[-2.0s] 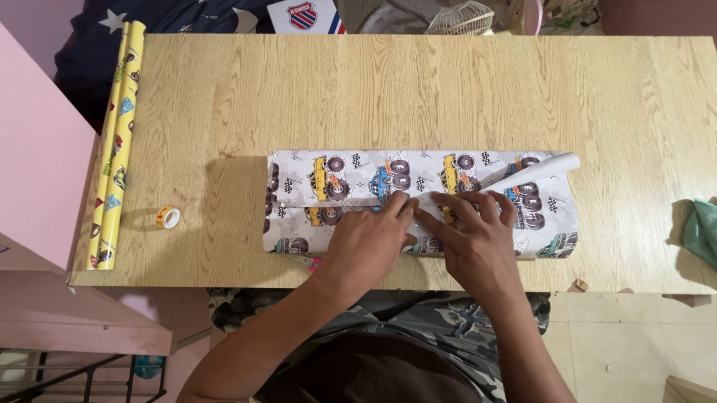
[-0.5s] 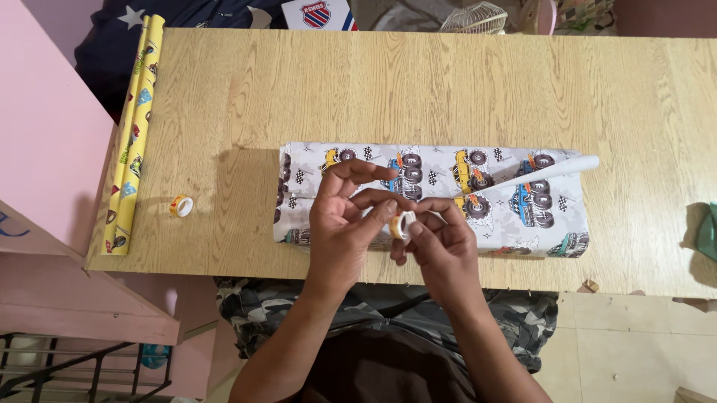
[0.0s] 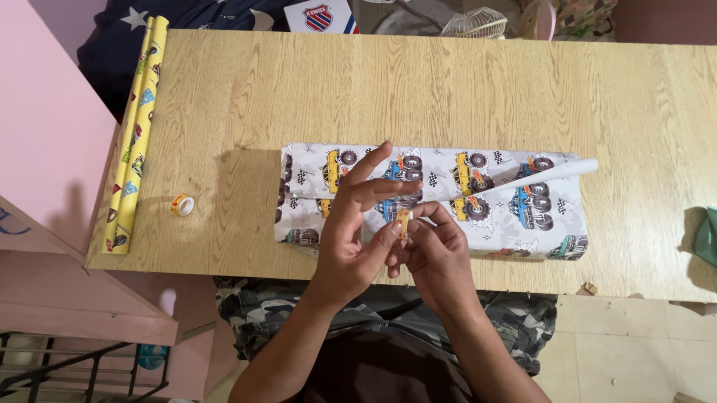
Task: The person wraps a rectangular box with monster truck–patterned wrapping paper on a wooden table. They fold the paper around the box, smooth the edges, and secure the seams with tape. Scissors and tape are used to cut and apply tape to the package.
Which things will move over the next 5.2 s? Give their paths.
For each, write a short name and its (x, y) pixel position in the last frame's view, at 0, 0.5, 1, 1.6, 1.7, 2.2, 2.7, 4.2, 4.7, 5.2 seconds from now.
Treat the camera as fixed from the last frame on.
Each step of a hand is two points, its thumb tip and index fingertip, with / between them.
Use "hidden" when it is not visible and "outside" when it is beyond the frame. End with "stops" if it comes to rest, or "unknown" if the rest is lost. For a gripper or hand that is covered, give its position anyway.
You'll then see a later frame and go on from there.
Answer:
small tape roll with orange core: (403, 224) (414, 223) (409, 232) (398, 235) (399, 234) (379, 240) (275, 279) (316, 289) (330, 292) (342, 294)
pink-handled scissors: (324, 259) (324, 259) (324, 259) (324, 259) (324, 259) (324, 259) (277, 295) (384, 309) (398, 299) (398, 303)
left hand: (395, 220)/(398, 187) (366, 216)/(388, 195) (402, 235)/(407, 218) (394, 218)/(396, 215) (392, 217)/(398, 213) (381, 252)/(375, 220) (283, 277)/(274, 244) (325, 279)/(336, 256) (352, 277)/(369, 255) (352, 278)/(368, 235)
right hand: (416, 221)/(410, 217) (425, 216)/(422, 217) (419, 224)/(415, 226) (408, 229)/(406, 232) (409, 230)/(408, 233) (391, 234)/(390, 243) (318, 292)/(315, 269) (438, 330)/(403, 273) (444, 318)/(407, 266) (449, 327)/(416, 277)

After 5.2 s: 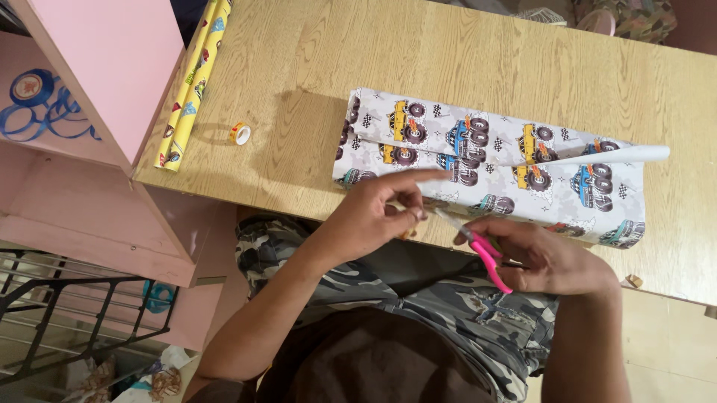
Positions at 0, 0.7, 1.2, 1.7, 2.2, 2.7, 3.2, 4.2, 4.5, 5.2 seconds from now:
small tape roll with orange core: (408, 232) (407, 218) (396, 222) (398, 214) hidden hidden hidden hidden hidden hidden
pink-handled scissors: (474, 240) (420, 229) (450, 237) (454, 235) (452, 233) (444, 241) (431, 224) (421, 224) stops
left hand: (421, 217)/(445, 177) (415, 184)/(404, 143) (400, 207)/(405, 122) (410, 218)/(426, 133) (410, 214)/(425, 132) (400, 207)/(398, 113) (409, 196)/(393, 111) (401, 205)/(417, 141) (371, 201)/(369, 126) (392, 149)/(365, 69)
right hand: (506, 282)/(472, 236) (404, 236)/(426, 215) (465, 275)/(452, 233) (469, 268)/(448, 228) (468, 263)/(446, 230) (451, 271)/(449, 232) (443, 244)/(429, 227) (419, 190)/(418, 189) (430, 174)/(425, 172) (412, 145)/(404, 148)

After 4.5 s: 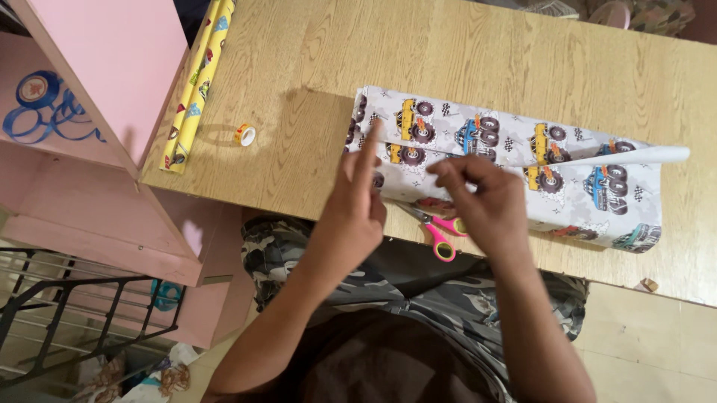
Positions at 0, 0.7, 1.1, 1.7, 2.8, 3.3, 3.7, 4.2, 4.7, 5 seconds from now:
left hand: (379, 200)/(376, 123) (400, 146)/(372, 62) (395, 145)/(373, 66) (375, 140)/(351, 72) (374, 128)/(341, 81) (370, 128)/(344, 87) (368, 124)/(345, 88) (356, 115)/(319, 78) (435, 186)/(443, 125) (503, 212)/(529, 143)
right hand: (439, 171)/(434, 169) (421, 141)/(412, 144) (425, 125)/(422, 118) (411, 136)/(413, 129) (403, 149)/(409, 137) (406, 142)/(412, 131) (394, 166)/(398, 143) (404, 166)/(403, 140) (470, 157)/(483, 138) (536, 173)/(550, 153)

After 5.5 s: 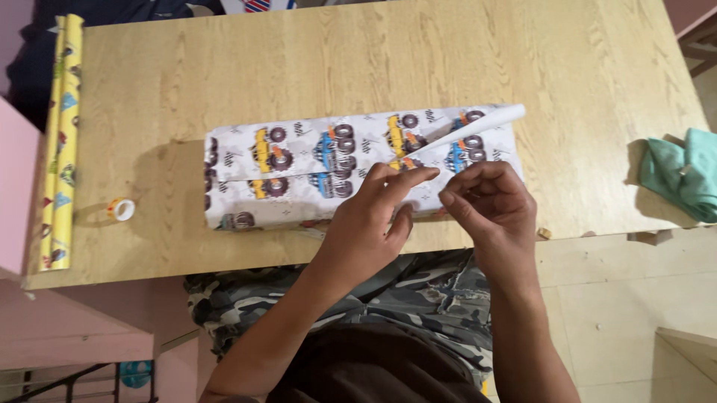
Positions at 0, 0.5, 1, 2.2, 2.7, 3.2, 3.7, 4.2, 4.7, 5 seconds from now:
left hand: (409, 209)/(432, 169) (437, 173)/(433, 150) (425, 191)/(424, 167) (426, 187)/(424, 176) (420, 182)/(427, 154) (415, 184)/(431, 153) (417, 184)/(427, 160) (417, 186)/(425, 165) (418, 190)/(427, 165) (382, 194)/(387, 168)
right hand: (447, 196)/(462, 178) (512, 141)/(525, 128) (473, 162)/(480, 149) (464, 170)/(472, 169) (459, 171)/(463, 170) (459, 172)/(460, 175) (459, 174)/(458, 178) (462, 182)/(453, 163) (462, 186)/(450, 178) (429, 212)/(432, 197)

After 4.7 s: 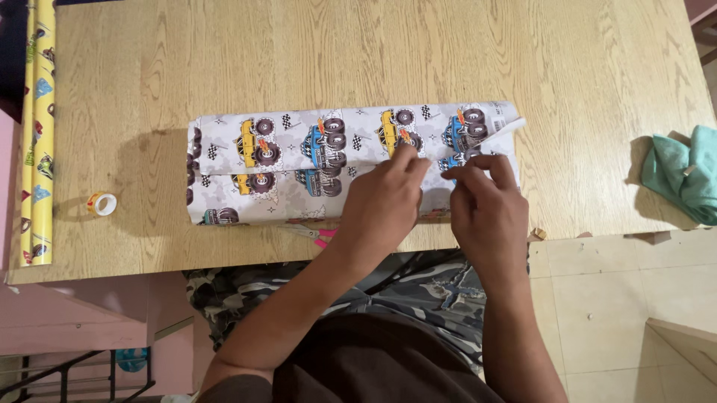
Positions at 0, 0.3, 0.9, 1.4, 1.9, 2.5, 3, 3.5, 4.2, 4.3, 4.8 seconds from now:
box wrapped in monster truck paper: (352, 165) (352, 165) (352, 165) (352, 165) (342, 168) (318, 88) (328, 99) (328, 99) (328, 99) (328, 99) (322, 92)
small tape roll with orange core: hidden (379, 211) (347, 231) (384, 237) (493, 214) (422, 211) (345, 207) (251, 207) (217, 203) stops
pink-handled scissors: (319, 235) (319, 235) (319, 235) (319, 235) (319, 235) (319, 235) (300, 238) (176, 216) (153, 184) stops
left hand: (414, 187)/(425, 161) (376, 193)/(381, 165) (320, 213)/(313, 202) (337, 231)/(340, 209) (402, 220)/(400, 181) (323, 156)/(340, 122) (339, 271)/(331, 240) (198, 248)/(200, 224) (221, 225)/(211, 207) (259, 234)/(255, 216) (395, 213)/(389, 157)
right hand: (461, 184)/(448, 176) (426, 211)/(429, 196) (345, 252)/(356, 239) (393, 253)/(387, 245) (489, 229)/(496, 219) (420, 227)/(422, 219) (346, 223)/(343, 213) (252, 223)/(246, 214) (259, 225)/(249, 208) (299, 218)/(286, 202) (462, 109)/(448, 100)

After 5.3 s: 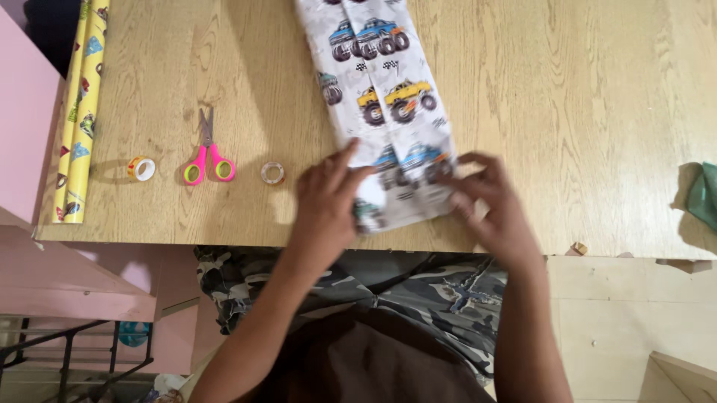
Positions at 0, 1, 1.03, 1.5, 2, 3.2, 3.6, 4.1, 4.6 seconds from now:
left hand: (368, 212)/(372, 168) (360, 233)/(329, 189) (361, 237)/(322, 187) (362, 251)/(311, 187) (382, 254)/(358, 197) (339, 208)/(336, 196) (322, 179)/(333, 150) (324, 150)/(337, 128) (334, 170)/(342, 161)
right hand: (445, 198)/(437, 179) (459, 232)/(446, 189) (462, 235)/(449, 188) (414, 256)/(430, 183) (381, 247)/(409, 222) (428, 222)/(418, 196) (433, 185)/(428, 152) (414, 174)/(410, 144) (419, 173)/(414, 159)

